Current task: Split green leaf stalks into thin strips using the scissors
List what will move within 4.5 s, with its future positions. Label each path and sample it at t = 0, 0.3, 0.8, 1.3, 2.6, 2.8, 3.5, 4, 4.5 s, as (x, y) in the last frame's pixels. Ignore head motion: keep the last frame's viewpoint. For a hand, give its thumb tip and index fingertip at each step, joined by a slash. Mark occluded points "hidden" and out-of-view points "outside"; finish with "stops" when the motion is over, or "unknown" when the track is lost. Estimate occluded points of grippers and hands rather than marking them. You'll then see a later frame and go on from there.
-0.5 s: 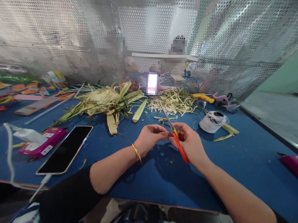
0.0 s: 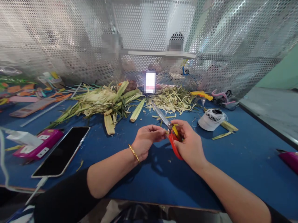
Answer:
red and yellow scissors: (171, 131) (175, 131) (173, 134) (180, 128) (177, 136) (177, 136) (177, 138) (181, 149) (179, 161)
small folded leaf piece: (167, 133) (166, 132) (166, 132) (170, 131) (155, 115) (155, 116) (155, 115) (149, 113) (167, 129)
left hand: (168, 131)/(164, 132) (167, 131)/(164, 133) (167, 132)/(165, 134) (169, 134)/(169, 133) (155, 117)/(157, 118) (156, 117)/(158, 118) (155, 117)/(159, 117) (151, 113)/(150, 118) (169, 129)/(167, 133)
right hand: (168, 138)/(171, 123) (167, 136)/(172, 123) (167, 137)/(171, 124) (168, 135)/(174, 124) (169, 141)/(170, 129) (168, 142)/(169, 130) (167, 141)/(168, 132) (180, 148)/(178, 139) (176, 137)/(173, 131)

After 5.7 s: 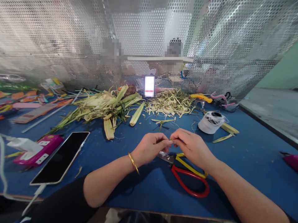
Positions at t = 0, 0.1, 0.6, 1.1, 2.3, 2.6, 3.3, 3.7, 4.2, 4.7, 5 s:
red and yellow scissors: (180, 167) (180, 167) (180, 167) (180, 167) (180, 167) (180, 167) (180, 167) (180, 167) (180, 167) (210, 171) (232, 166)
white thread spool: (211, 122) (211, 122) (211, 122) (211, 122) (211, 122) (211, 122) (207, 127) (213, 122) (219, 120) stops
small folded leaf piece: (170, 142) (171, 141) (167, 133) (167, 134) (181, 134) (180, 130) (169, 124) (166, 122) (162, 123) (165, 124) (166, 125)
length of white thread: hidden hidden hidden hidden hidden hidden (184, 130) (185, 122) (182, 123) (182, 126) (181, 127)
left hand: (173, 142)/(169, 149) (173, 142)/(169, 149) (169, 133)/(164, 143) (169, 134)/(165, 143) (182, 135)/(181, 140) (179, 131)/(181, 136) (169, 123)/(170, 128) (167, 122)/(168, 126) (163, 122)/(163, 126) (165, 123)/(166, 129) (166, 125)/(167, 130)
right hand: (173, 139)/(172, 145) (173, 139)/(171, 145) (199, 128)/(199, 132) (193, 136)/(189, 138) (188, 143)/(185, 145) (189, 147)/(189, 151) (203, 122)/(210, 116) (208, 120)/(209, 112) (196, 145)/(191, 136) (215, 182)/(198, 159) (232, 164)/(217, 160)

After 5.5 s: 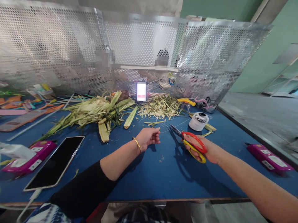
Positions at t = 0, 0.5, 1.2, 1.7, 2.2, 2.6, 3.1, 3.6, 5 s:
red and yellow scissors: (188, 141) (189, 161) (186, 160) stops
small folded leaf piece: (159, 128) (155, 123) (156, 131) (157, 133) (157, 134) (160, 133) (157, 133) (162, 135) hidden
crossed thin leaf strips: (153, 123) (153, 123) (153, 123) (153, 123) (153, 123) (153, 123) (153, 123) (153, 123) (159, 122)
length of white thread: (165, 131) hidden hidden hidden hidden hidden (170, 133) (174, 138) hidden
left hand: (159, 128)/(159, 134) (157, 123)/(155, 128) (161, 130)/(154, 139) (161, 132)/(155, 140) (162, 132)/(156, 140) (163, 133)/(158, 141) (163, 132)/(157, 140) (164, 135)/(161, 142) (155, 123)/(157, 123)
right hand: (181, 135)/(184, 142) (188, 161)/(183, 152) (174, 127)/(175, 128) (164, 124)/(160, 122) (166, 116)/(162, 116) (157, 142)/(156, 143) (179, 132)/(180, 137) (173, 129)/(169, 128) (175, 123)/(174, 125)

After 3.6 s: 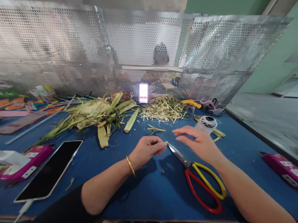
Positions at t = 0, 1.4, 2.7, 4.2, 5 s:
crossed thin leaf strips: (155, 129) (163, 127) (172, 150) (167, 140) (168, 141)
left hand: (168, 143)/(164, 151) (158, 128)/(160, 128) (174, 148)/(175, 150) (170, 141)/(170, 137) (172, 142)/(171, 139)
right hand: (178, 136)/(173, 134) (181, 129)/(179, 131) (175, 145)/(176, 149) (172, 139)/(169, 140) (172, 138)/(172, 141)

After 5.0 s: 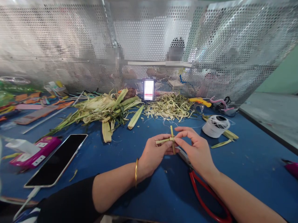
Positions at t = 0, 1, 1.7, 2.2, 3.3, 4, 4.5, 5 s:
crossed thin leaf strips: (171, 139) (170, 139) (170, 143) (171, 140) (171, 142) (167, 144) (171, 141) (167, 143)
left hand: (177, 141)/(176, 138) (174, 139)/(175, 139) (174, 143)/(176, 146) (178, 143)/(174, 139) (176, 145)/(172, 141) (172, 146)/(170, 147) (173, 147)/(171, 147) (172, 144)/(171, 145)
right hand: (176, 137)/(176, 141) (175, 142)/(170, 147) (174, 140)/(178, 139) (175, 137)/(178, 133) (174, 140)/(175, 137) (176, 144)/(171, 147) (173, 144)/(176, 150) (176, 143)/(171, 144)

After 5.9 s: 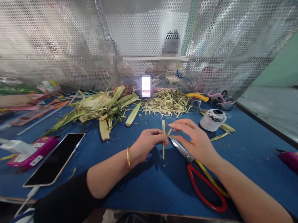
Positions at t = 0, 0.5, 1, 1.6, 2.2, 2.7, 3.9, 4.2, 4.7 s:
crossed thin leaf strips: (165, 137) (167, 140) (164, 140) (163, 137) (163, 137) (163, 137) (168, 145) (172, 145) (163, 134)
left hand: (169, 138)/(168, 141) (173, 140)/(171, 142) (171, 139)/(169, 143) (167, 135)/(167, 138) (168, 135)/(168, 138) (168, 135)/(168, 138) (175, 146)/(173, 150) (179, 148)/(178, 150) (166, 136)/(168, 137)
right hand: (174, 135)/(168, 129) (175, 136)/(171, 141) (173, 135)/(170, 139) (195, 138)/(194, 139) (191, 139)/(191, 139) (189, 133)/(191, 137) (173, 139)/(172, 145) (173, 136)/(175, 139) (173, 138)/(167, 141)

